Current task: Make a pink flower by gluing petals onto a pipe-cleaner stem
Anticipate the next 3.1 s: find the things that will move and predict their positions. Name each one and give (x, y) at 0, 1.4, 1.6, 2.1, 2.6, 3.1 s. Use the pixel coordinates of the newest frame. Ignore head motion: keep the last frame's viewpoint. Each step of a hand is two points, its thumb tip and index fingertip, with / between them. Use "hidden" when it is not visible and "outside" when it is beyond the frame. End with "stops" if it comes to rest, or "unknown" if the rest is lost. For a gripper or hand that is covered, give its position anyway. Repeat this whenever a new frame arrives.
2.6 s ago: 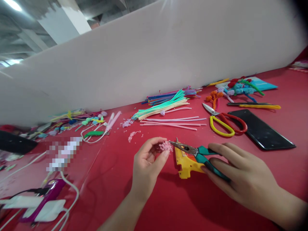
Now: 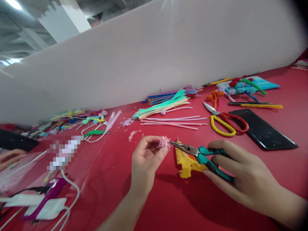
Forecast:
left hand: (166, 147)/(162, 141) (165, 148)/(161, 137) (162, 145)/(160, 135) (168, 147)/(161, 139) (168, 148)/(162, 140) (170, 149)/(163, 143)

